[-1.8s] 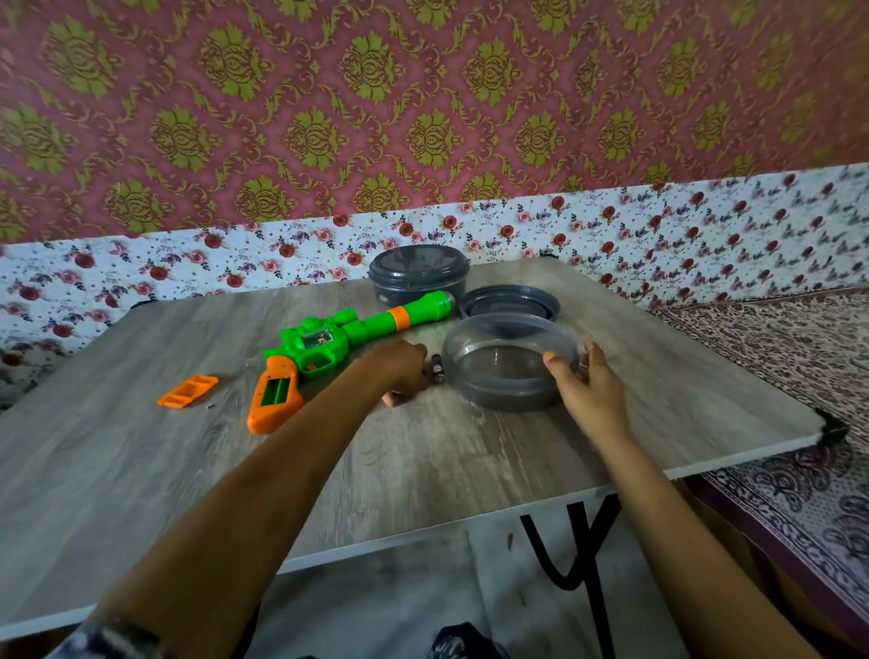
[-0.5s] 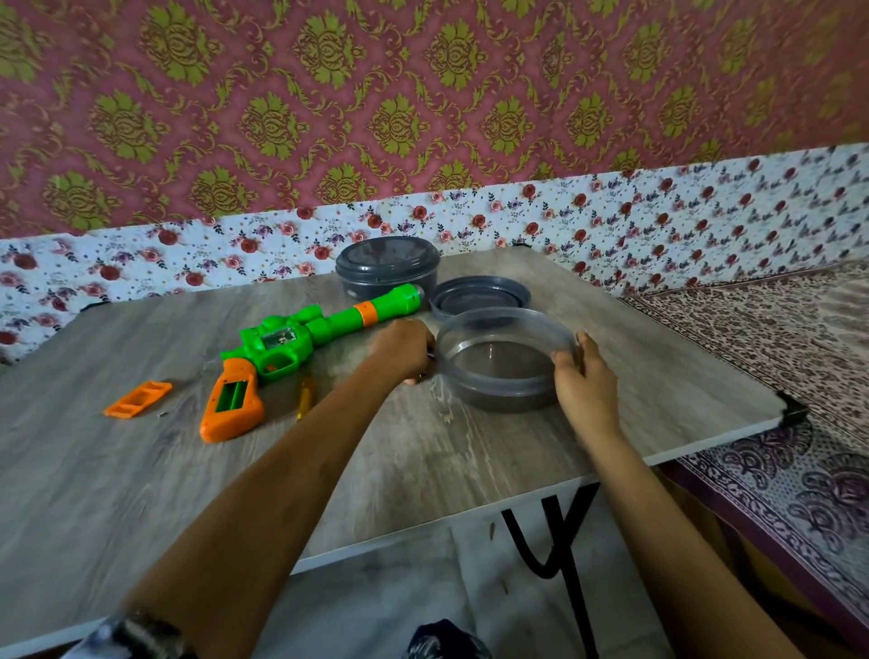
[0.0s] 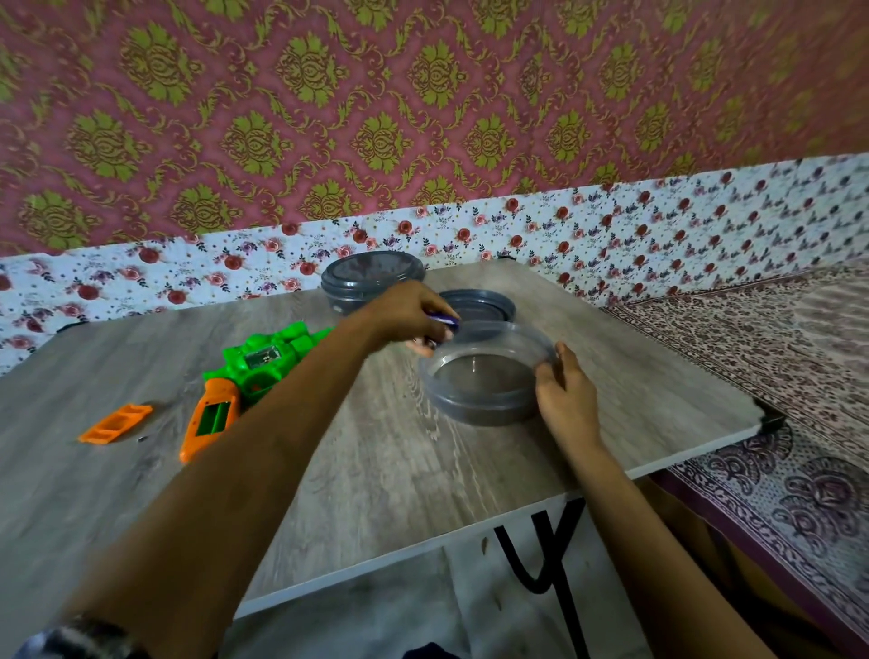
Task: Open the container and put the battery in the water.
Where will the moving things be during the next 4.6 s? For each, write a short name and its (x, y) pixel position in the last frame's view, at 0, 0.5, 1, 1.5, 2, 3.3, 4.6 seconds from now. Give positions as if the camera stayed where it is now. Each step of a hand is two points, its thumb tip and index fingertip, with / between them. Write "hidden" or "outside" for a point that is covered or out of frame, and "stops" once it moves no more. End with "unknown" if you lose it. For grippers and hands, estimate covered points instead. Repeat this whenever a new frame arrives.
shallow clear plastic container: (486, 374) (498, 372) (503, 371) (504, 370) (502, 390) (500, 403) (486, 337)
dark grey round lid: (478, 306) (478, 306) (475, 300) (470, 228) (451, 330) (500, 352) (487, 297)
purple battery: (443, 319) (464, 371) (464, 371) (464, 371) hidden hidden hidden
purple battery: (430, 341) (494, 385) (494, 385) (494, 385) (494, 385) hidden hidden
left hand: (444, 337)/(454, 324) (467, 334)/(484, 322) (453, 326)/(460, 326) (438, 221)/(436, 221) (394, 327)/(406, 315) (453, 339)/(448, 342) (463, 322)/(461, 295)
right hand: (543, 359)/(555, 336) (558, 352)/(562, 327) (569, 343)/(567, 330) (564, 342)/(560, 334) (566, 337)/(561, 344) (544, 341)/(551, 349) (503, 317)/(505, 294)

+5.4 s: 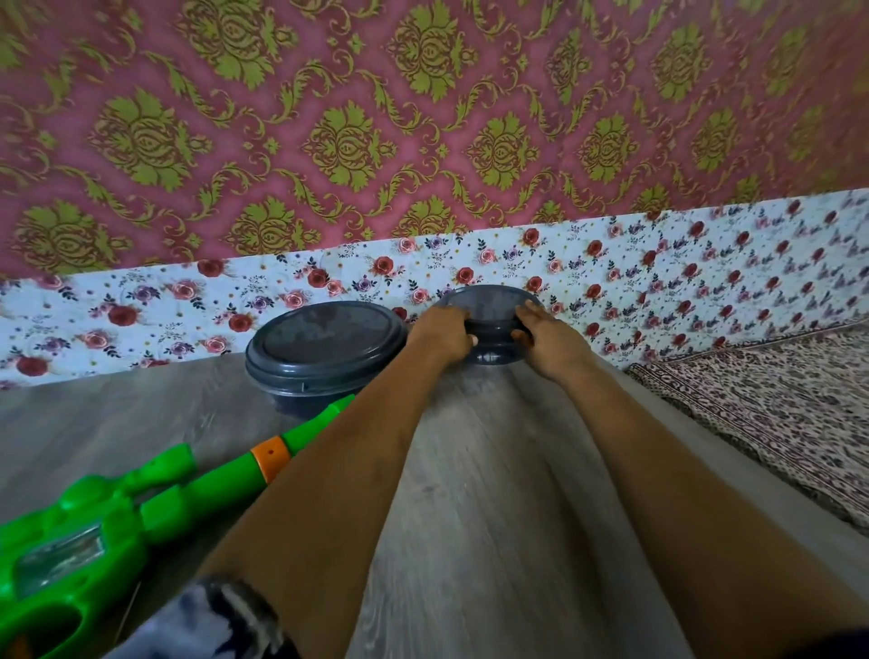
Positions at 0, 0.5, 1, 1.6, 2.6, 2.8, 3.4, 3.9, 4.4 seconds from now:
deep clear plastic container: (319, 391) (328, 390) (311, 378) (544, 594) outside outside (621, 614) (639, 609) (629, 589)
large dark grey round lid: (326, 344) (329, 343) (309, 324) (537, 467) (682, 584) (691, 592) (623, 417) (455, 389) (492, 413)
left hand: (470, 335)/(465, 314) (314, 335)/(296, 320) (281, 331)/(265, 338) (445, 440)/(425, 442) outside/(635, 580) outside/(631, 599) (615, 413)/(589, 362) (402, 395)/(382, 380) (437, 459)/(409, 448)
right hand: (513, 329)/(517, 302) (407, 347)/(429, 337) (367, 332)/(389, 339) (640, 478)/(634, 505) outside/(818, 547) outside/(786, 545) outside/(805, 583) outside outside

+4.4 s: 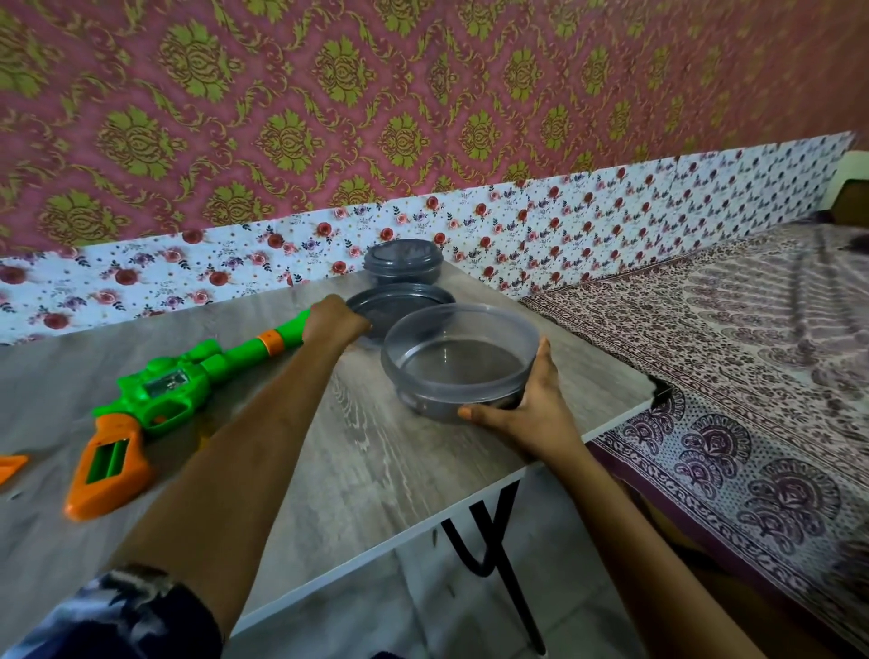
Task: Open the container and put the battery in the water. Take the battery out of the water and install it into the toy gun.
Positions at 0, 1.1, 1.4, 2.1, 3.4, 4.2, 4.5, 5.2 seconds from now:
green and orange toy gun: (170, 393) (170, 393) (170, 393) (170, 393) (156, 391) (151, 387) (137, 380) (137, 374)
black and white battery: hidden hidden hidden (436, 377) (65, 444) (83, 428) (101, 420) (130, 440)
left hand: (368, 327)/(353, 326) (429, 379)/(439, 375) (423, 380)/(446, 382) (424, 376)/(435, 376) (56, 434)/(48, 429) (83, 419)/(60, 421) (100, 416)/(82, 399) (119, 420)/(89, 414)
right hand: (460, 409)/(543, 331) (486, 374)/(478, 376) (490, 376)/(479, 379) (470, 353)/(465, 365) (108, 449)/(151, 453) (97, 460)/(124, 437) (97, 472)/(109, 442) (101, 476)/(109, 429)

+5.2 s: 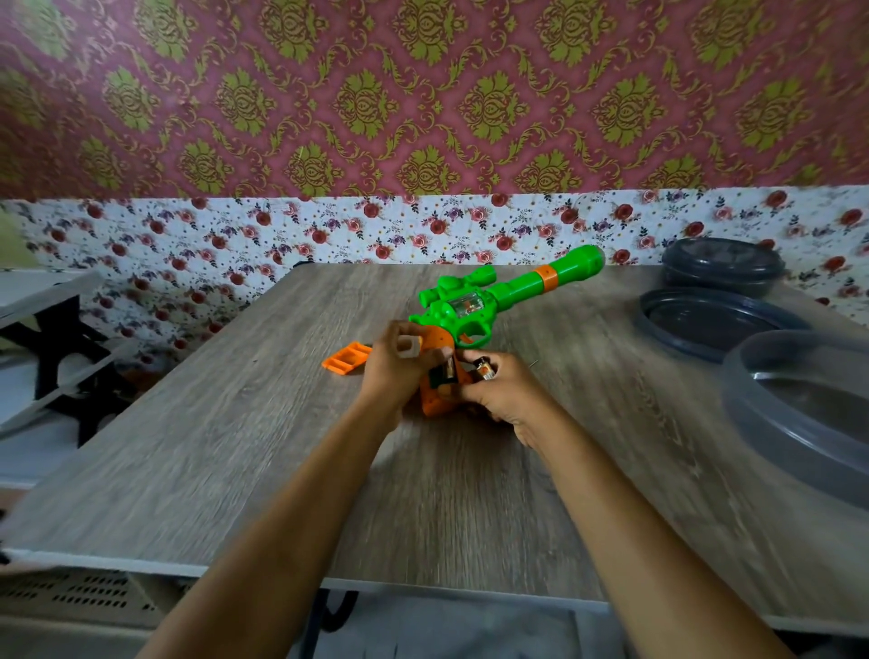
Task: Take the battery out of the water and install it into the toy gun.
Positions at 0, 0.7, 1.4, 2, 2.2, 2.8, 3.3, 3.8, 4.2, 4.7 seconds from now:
green and orange toy gun: (467, 311) (471, 311) (481, 316) (476, 317) (473, 320) (484, 318) (488, 317) (478, 323) stops
black and white battery: (485, 368) (482, 365) (488, 367) (489, 362) (492, 364) (500, 370) (493, 356) (413, 333) (438, 356) (436, 351)
black and white battery: hidden hidden hidden hidden hidden (513, 386) (512, 387) (506, 387) (501, 387) (496, 387)
left hand: (449, 346)/(427, 333) (441, 340)/(439, 338) (442, 351)/(454, 337) (440, 357)/(425, 331) (442, 350)/(440, 335) (497, 369)/(499, 340) (488, 361)/(486, 344) (437, 337)/(431, 330) (453, 361)/(461, 355) (442, 354)/(434, 343)
right hand: (434, 389)/(440, 352) (436, 387)/(442, 355) (432, 386)/(440, 358) (444, 380)/(449, 360) (455, 347)/(457, 363) (516, 315)/(481, 355) (506, 319)/(488, 360) (458, 354)/(479, 369) (459, 355)/(476, 370) (459, 363)/(471, 372)

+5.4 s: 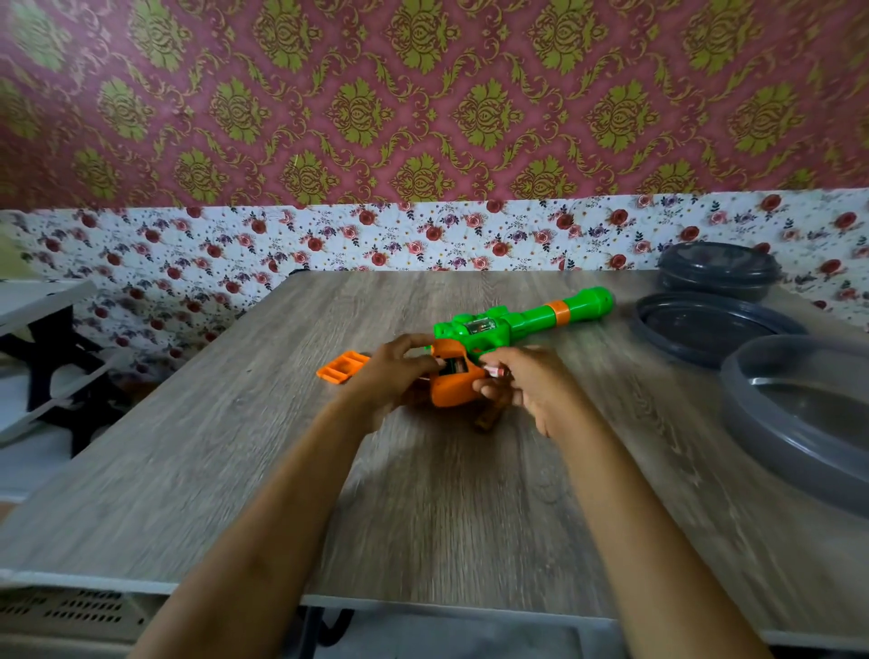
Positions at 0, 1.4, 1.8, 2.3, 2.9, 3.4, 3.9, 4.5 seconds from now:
green and orange toy gun: (482, 330) (454, 333) (456, 333) (479, 327) stops
black and white battery: (494, 370) (469, 340) (464, 342) (456, 365) (460, 371) (461, 372) hidden hidden
left hand: (442, 360)/(447, 344) (454, 368)/(465, 360) (452, 367)/(463, 359) (442, 368)/(463, 359) (449, 370)/(463, 357) (448, 369)/(455, 365) (444, 362)/(451, 359) (353, 359)/(343, 361)
right hand: (485, 359)/(477, 361) (464, 339)/(454, 321) (463, 354)/(455, 318) (454, 369)/(443, 354) (456, 380)/(458, 352) (463, 379)/(467, 351) (466, 357)/(480, 371) (472, 360)/(474, 356)

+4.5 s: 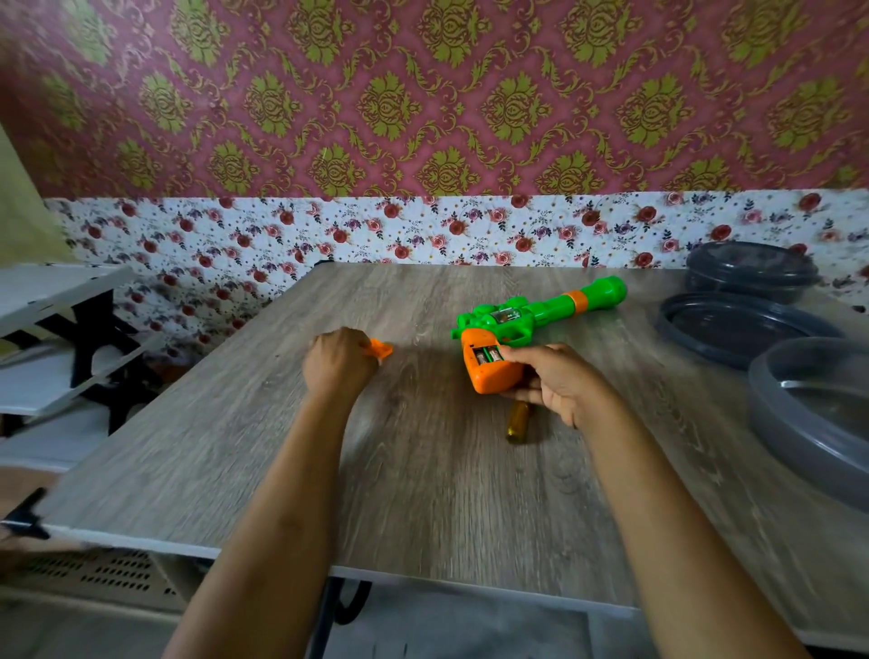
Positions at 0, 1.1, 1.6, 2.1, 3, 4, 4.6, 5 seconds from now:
orange battery cover: (376, 351) (446, 338) (455, 342) (453, 338) (457, 348) (461, 346) stops
left hand: (377, 348)/(366, 349) (435, 327)/(437, 317) (455, 337)/(440, 335) (444, 334)/(441, 330) (449, 340)/(441, 328) (447, 335)/(435, 346) (458, 349)/(449, 328) (460, 343)/(452, 333)
right hand: (494, 353)/(496, 349) (486, 358)/(480, 352) stops

